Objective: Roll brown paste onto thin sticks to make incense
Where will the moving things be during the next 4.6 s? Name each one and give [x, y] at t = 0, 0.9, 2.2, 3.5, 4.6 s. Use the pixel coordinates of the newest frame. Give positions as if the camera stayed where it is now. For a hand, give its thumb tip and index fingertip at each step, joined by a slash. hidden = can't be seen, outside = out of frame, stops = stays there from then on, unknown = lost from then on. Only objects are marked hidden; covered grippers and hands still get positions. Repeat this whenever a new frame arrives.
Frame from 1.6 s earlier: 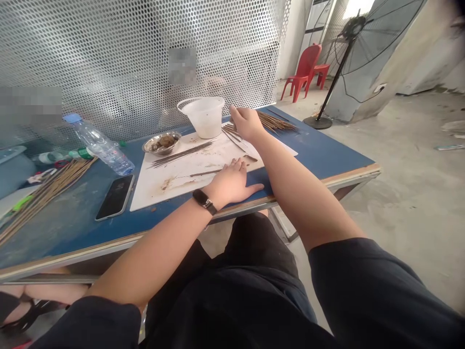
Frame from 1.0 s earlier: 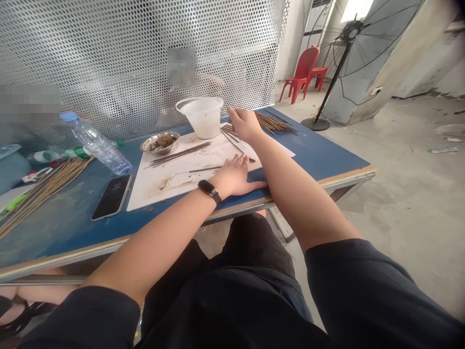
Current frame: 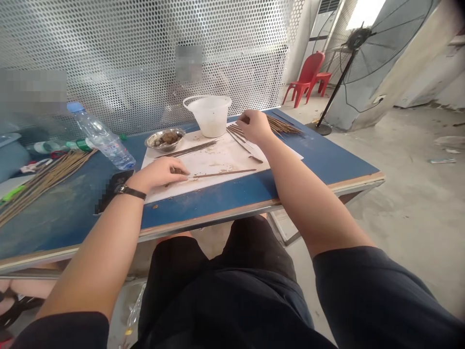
paste-coated incense stick: [219, 174] [192, 130] [144, 115] [146, 139] [147, 140]
left hand: [190, 181]/[188, 177] [180, 163]/[173, 166] [169, 150]/[166, 155] [151, 135]/[159, 140] [137, 129]/[150, 137]
right hand: [241, 124]/[241, 125] [239, 126]/[247, 130] [169, 164]/[173, 167] [166, 159]/[170, 160] [176, 150]/[175, 155]

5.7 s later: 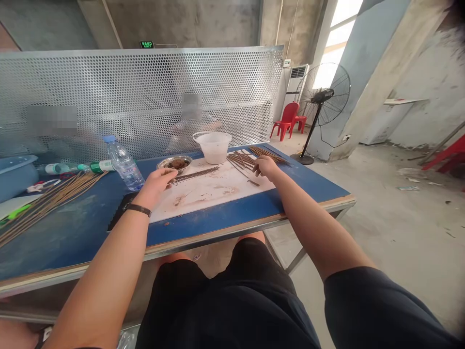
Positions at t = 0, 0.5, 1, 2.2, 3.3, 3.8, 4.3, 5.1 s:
lump of brown paste: [177, 164] [177, 164] [177, 164] [177, 164] [177, 166] [179, 165] [183, 157] [173, 173]
left hand: [181, 170]/[176, 174] [182, 174]/[177, 178] [177, 183]/[178, 184] [175, 186]/[176, 189] [180, 171]/[175, 174] [187, 176]/[175, 185] [171, 162]/[173, 171] [166, 162]/[176, 167]
right hand: [255, 165]/[254, 163] [258, 165]/[259, 166] [249, 182]/[254, 180] [243, 177]/[243, 176] [182, 173]/[184, 166] [183, 171]/[179, 164] [183, 167]/[182, 156] [184, 185]/[184, 184]

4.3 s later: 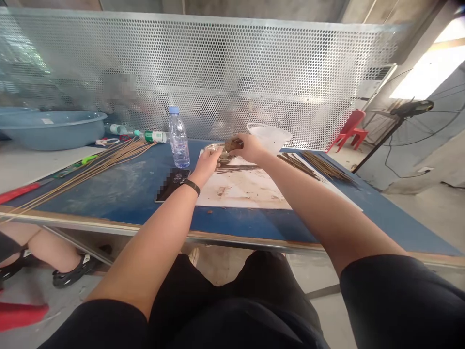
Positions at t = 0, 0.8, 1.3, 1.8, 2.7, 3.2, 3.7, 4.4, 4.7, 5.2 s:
lump of brown paste: [233, 144] [221, 159] [213, 154] [207, 153] [210, 155] [215, 160] [215, 157] [214, 161] stops
left hand: [222, 146]/[221, 156] [218, 145]/[226, 153] [207, 144]/[217, 147] [199, 145]/[209, 147] [208, 146]/[211, 147] [217, 148]/[216, 152] [211, 148]/[215, 149] [218, 152]/[216, 154] [214, 151]/[215, 151] [211, 156]/[210, 152]
right hand: [231, 154]/[232, 143] [229, 174]/[229, 173] [230, 140]/[231, 141] [218, 174]/[226, 172] [219, 148]/[222, 155] [216, 160]/[218, 159] [220, 143]/[223, 153] [217, 155]/[219, 159] [226, 150]/[226, 151] [229, 138]/[234, 138]

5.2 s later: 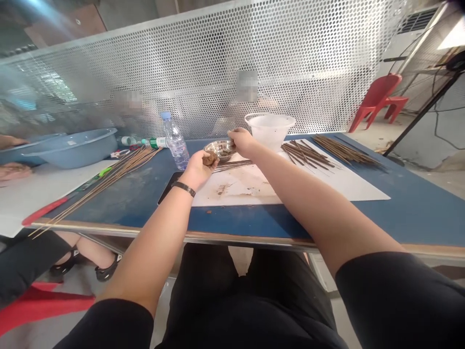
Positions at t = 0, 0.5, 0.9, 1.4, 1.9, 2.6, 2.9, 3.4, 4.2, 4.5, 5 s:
lump of brown paste: [209, 159] [211, 157] [209, 148] [231, 147] [221, 150] stops
left hand: [209, 154]/[207, 151] [210, 149]/[211, 150] [219, 150]/[212, 143] [239, 153]/[233, 149] [243, 172]/[241, 164] [230, 166]/[225, 163] [231, 170]/[228, 168] [232, 169]/[230, 169] [237, 162]/[233, 158] [235, 157]/[231, 156] [241, 161]/[238, 159]
right hand: [227, 133]/[231, 133] [224, 139]/[224, 138] [230, 150]/[230, 151] [252, 165]/[252, 159] [249, 173]/[242, 161] [260, 162]/[253, 160] [258, 163]/[251, 161] [255, 162]/[252, 164] [260, 157]/[253, 159] [259, 156]/[253, 157] [267, 154]/[262, 156]

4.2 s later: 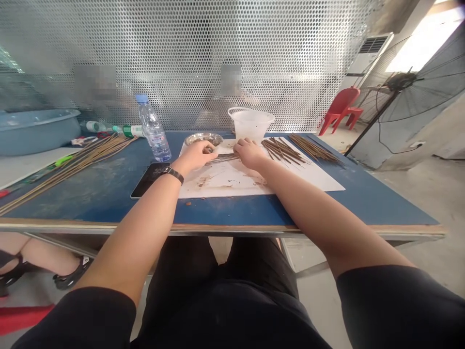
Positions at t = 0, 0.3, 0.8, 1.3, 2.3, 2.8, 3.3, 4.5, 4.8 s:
thin bare stick: hidden hidden [228, 155] [227, 155] [226, 155] [224, 157] [225, 158] [226, 165] [225, 166]
left hand: [219, 155]/[215, 152] [216, 151]/[213, 150] [222, 155]/[220, 153] [218, 167]/[224, 166] [226, 152]/[220, 158] [227, 155]/[218, 161] [228, 157]/[219, 162] [228, 164]/[227, 160] [228, 164]/[228, 160]
right hand: [241, 153]/[235, 154] [240, 152]/[235, 152] [247, 149]/[243, 151] [225, 151]/[233, 152] [222, 150]/[229, 156] [224, 146]/[226, 156] [226, 146]/[228, 154] stops

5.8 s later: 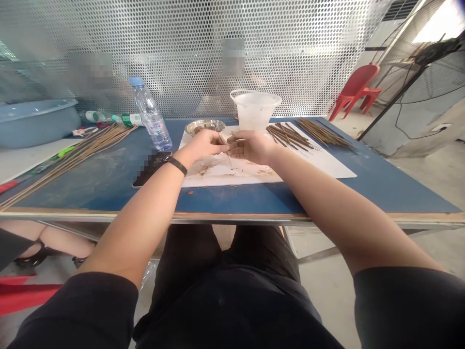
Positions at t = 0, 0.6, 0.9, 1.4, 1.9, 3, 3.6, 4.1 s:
left hand: [233, 151]/[226, 149] [229, 147]/[225, 147] [227, 151]/[223, 151] [227, 149]/[223, 150] [232, 153]/[230, 153] [238, 148]/[232, 154] [230, 144]/[238, 141] [230, 146]/[230, 141]
right hand: [231, 135]/[232, 137] [228, 145]/[232, 137] [229, 150]/[230, 139] [225, 149]/[231, 140] [227, 149]/[232, 144] [229, 149]/[241, 150] [228, 159]/[234, 144] [239, 157]/[240, 151]

